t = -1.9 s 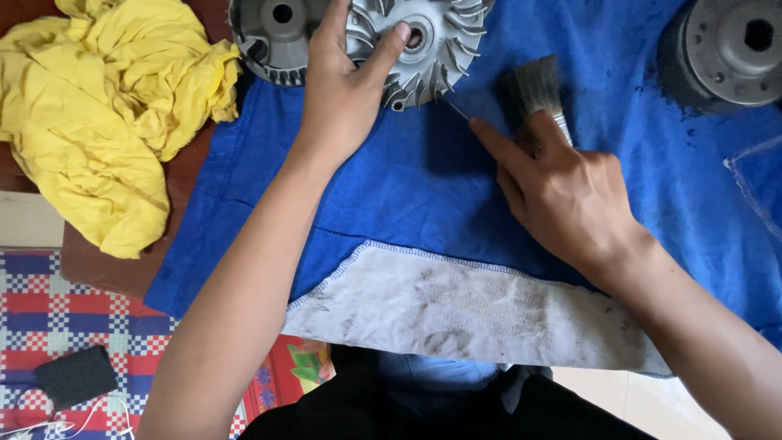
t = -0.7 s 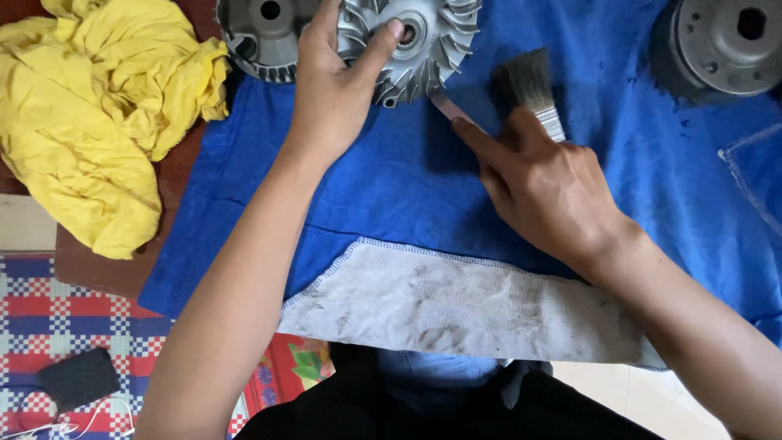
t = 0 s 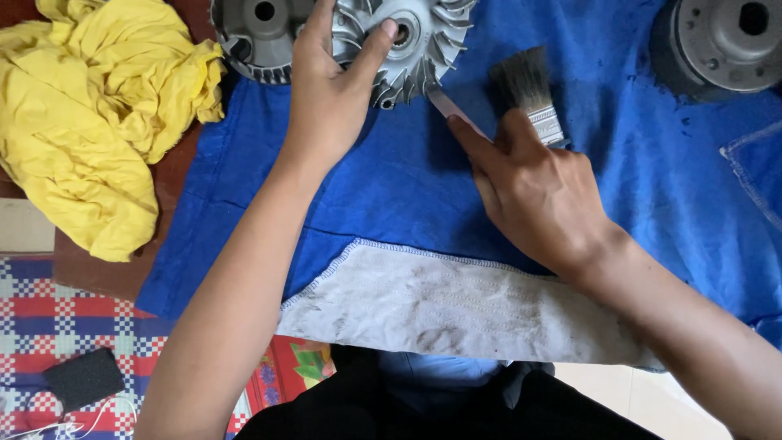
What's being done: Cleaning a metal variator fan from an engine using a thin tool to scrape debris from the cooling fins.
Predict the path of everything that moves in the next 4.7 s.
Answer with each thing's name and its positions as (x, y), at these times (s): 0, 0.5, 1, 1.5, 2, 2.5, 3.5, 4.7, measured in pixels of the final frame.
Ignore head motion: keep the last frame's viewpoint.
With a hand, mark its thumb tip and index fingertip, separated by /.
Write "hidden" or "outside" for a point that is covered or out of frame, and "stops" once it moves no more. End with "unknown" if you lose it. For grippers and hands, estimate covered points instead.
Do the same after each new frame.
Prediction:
thin metal scraper blade: (447, 108) (445, 107) (433, 120) (402, 122) (413, 127) (405, 132) (458, 103) (449, 117)
left hand: (392, 30)/outside (391, 28)/outside (388, 36)/outside (393, 37)/outside (398, 43)/outside (283, 25)/outside (339, 16)/outside (340, 41)/(363, 26)
right hand: (482, 155)/(455, 113) (478, 153)/(452, 112) (480, 175)/(444, 124) (443, 165)/(410, 127) (462, 167)/(421, 121) (453, 177)/(415, 139) (498, 134)/(494, 113) (478, 158)/(452, 92)

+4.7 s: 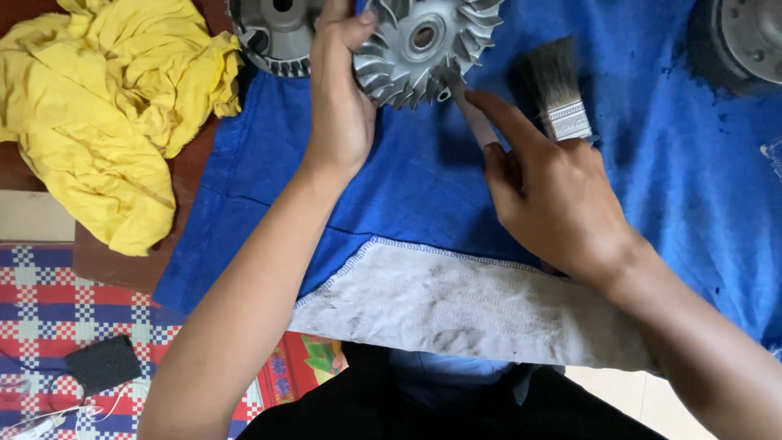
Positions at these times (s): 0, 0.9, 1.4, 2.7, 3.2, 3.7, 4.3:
thin metal scraper blade: (472, 112) (459, 131) (464, 109) (463, 127) (457, 122) (458, 112) (463, 117)
left hand: (360, 32)/(383, 17) (384, 62)/outside (388, 69)/outside (372, 60)/outside (361, 53)/outside (358, 47)/(383, 38) (366, 55)/outside
right hand: (500, 155)/(475, 86) (491, 171)/(464, 114) (501, 160)/(474, 99) (492, 159)/(477, 112) (489, 164)/(467, 105) (494, 156)/(472, 91) (492, 162)/(474, 98)

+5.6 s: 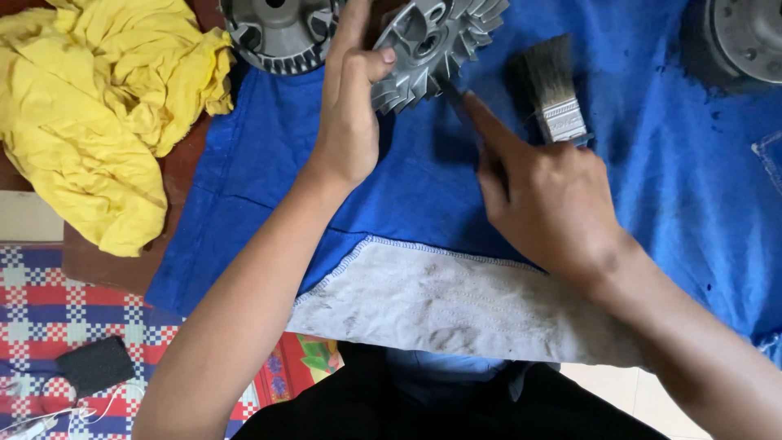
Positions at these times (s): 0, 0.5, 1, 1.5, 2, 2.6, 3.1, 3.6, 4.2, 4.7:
silver finned variator fan: (431, 43) (449, 50) stops
thin metal scraper blade: (456, 103) (454, 110) (451, 109) (459, 104) (457, 103) (456, 100) (442, 111) (444, 110) (462, 91) (463, 91)
left hand: (384, 58)/outside (400, 81)/(442, 4) (398, 83)/(449, 16) (402, 83)/(453, 15) (395, 80)/(446, 7) (398, 75)/(449, 3) (398, 80)/(449, 3) (398, 78)/(450, 8) (400, 83)/(452, 7) (400, 84)/(452, 11)
right hand: (497, 154)/(475, 91) (498, 157)/(469, 99) (491, 156)/(465, 102) (502, 153)/(474, 90) (502, 150)/(473, 88) (492, 148)/(471, 87) (480, 154)/(457, 99) (481, 152)/(460, 100) (500, 143)/(476, 76) (499, 141)/(477, 76)

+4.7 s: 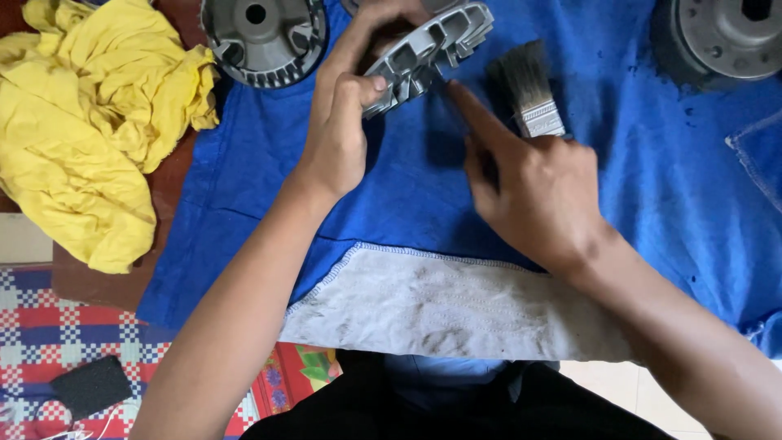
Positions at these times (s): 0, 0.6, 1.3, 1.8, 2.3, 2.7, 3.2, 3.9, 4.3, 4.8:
silver finned variator fan: (428, 55) (424, 52) (428, 57) (427, 56) (430, 63) (433, 62) (432, 61) (427, 52) (441, 42) (439, 39)
thin metal scraper blade: (445, 93) (437, 101) (434, 106) (439, 102) (440, 102) (436, 104) (435, 105) (434, 99) (438, 86) (448, 73)
left hand: (380, 89)/(427, 16) (377, 83)/(419, 11) (380, 92)/(427, 17) (378, 88)/(426, 20) (379, 96)/(430, 26) (383, 101)/(432, 26) (383, 100)/(432, 27) (394, 83)/(423, 6) (417, 76)/(431, 14) (411, 69)/(428, 5)
right hand: (483, 141)/(458, 78) (474, 146)/(452, 87) (471, 149)/(444, 93) (476, 145)/(450, 88) (480, 145)/(452, 87) (470, 149)/(449, 93) (472, 151)/(450, 95) (470, 154)/(453, 88) (483, 137)/(456, 78) (488, 129)/(461, 64)

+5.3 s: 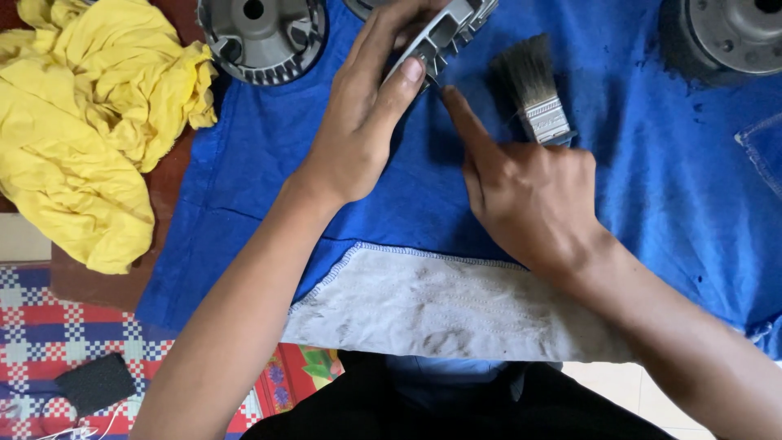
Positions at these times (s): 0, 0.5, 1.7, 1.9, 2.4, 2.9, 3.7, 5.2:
silver finned variator fan: (445, 33) (444, 33) (445, 29) (446, 30) (444, 31) (445, 29) (446, 30) (429, 36)
thin metal scraper blade: (439, 87) (446, 78) (439, 83) (440, 83) (441, 78) (441, 77) (429, 103) (455, 93)
left hand: (419, 66)/(440, 1) (416, 68)/(437, 3) (416, 65)/(436, 0) (416, 68)/(440, 1) (414, 66)/(439, 5) (414, 66)/(439, 1) (414, 67)/(440, 4) (399, 52)/outside
right hand: (480, 143)/(455, 84) (486, 131)/(462, 68) (487, 137)/(456, 78) (484, 136)/(455, 79) (488, 134)/(458, 73) (490, 133)/(458, 73) (467, 151)/(445, 96) (493, 130)/(469, 72)

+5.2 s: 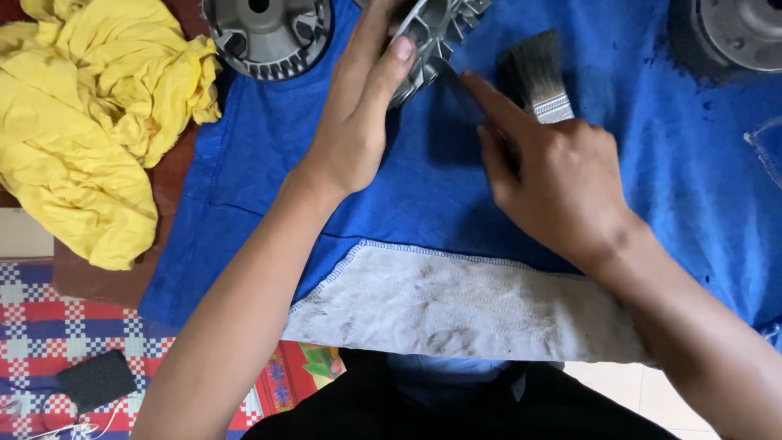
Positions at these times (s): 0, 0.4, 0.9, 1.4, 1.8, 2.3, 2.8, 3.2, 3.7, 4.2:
silver finned variator fan: (435, 32) (447, 27) (440, 32) (422, 45) (393, 37) (421, 32) (416, 37) stops
thin metal scraper blade: (459, 90) (448, 100) (435, 106) (453, 87) (479, 64) (467, 89) (467, 102) (463, 89) (449, 102) (449, 98)
left hand: (405, 48)/outside (417, 59)/outside (405, 60)/outside (391, 50)/outside (337, 25)/(348, 57) (380, 59)/outside (388, 51)/outside (386, 44)/outside (393, 46)/outside (393, 47)/outside
right hand: (498, 128)/(474, 69) (485, 142)/(464, 81) (476, 148)/(452, 86) (489, 128)/(465, 71) (513, 108)/(495, 44) (517, 149)/(485, 74) (517, 150)/(483, 88) (513, 142)/(485, 73) (493, 152)/(465, 88) (492, 149)/(465, 82)

